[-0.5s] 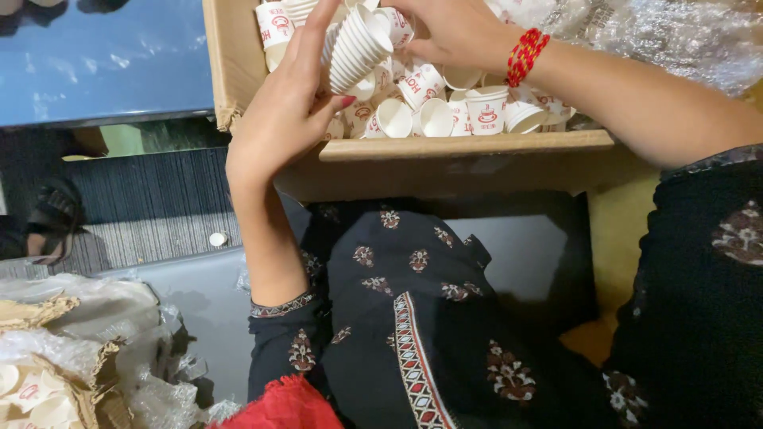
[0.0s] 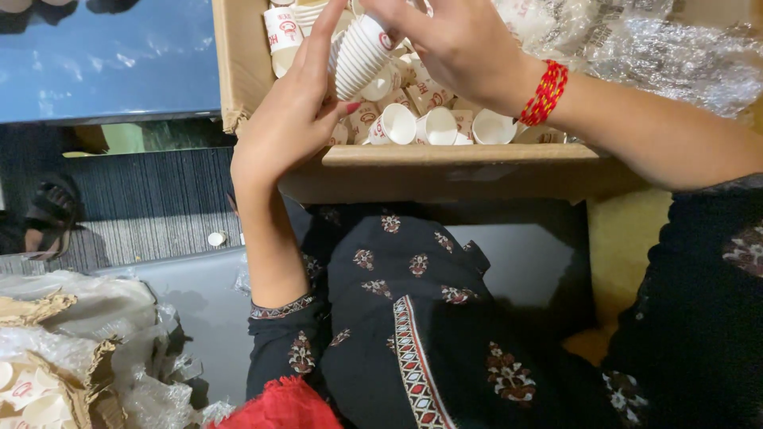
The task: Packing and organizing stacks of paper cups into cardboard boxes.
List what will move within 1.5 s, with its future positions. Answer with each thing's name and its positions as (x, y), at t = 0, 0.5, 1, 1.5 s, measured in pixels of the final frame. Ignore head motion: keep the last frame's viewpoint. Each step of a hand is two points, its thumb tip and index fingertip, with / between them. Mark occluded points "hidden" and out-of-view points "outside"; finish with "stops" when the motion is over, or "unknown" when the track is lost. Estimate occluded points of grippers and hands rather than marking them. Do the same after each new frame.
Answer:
stack of nested white paper cups: (360, 57) (362, 43) (353, 40) (352, 45)
left hand: (351, 104)/outside (351, 99)/(322, 2) (346, 94)/outside (348, 96)/outside
right hand: (410, 21)/(378, 6) outside/(429, 10) (414, 40)/(409, 41) (423, 33)/(425, 27)

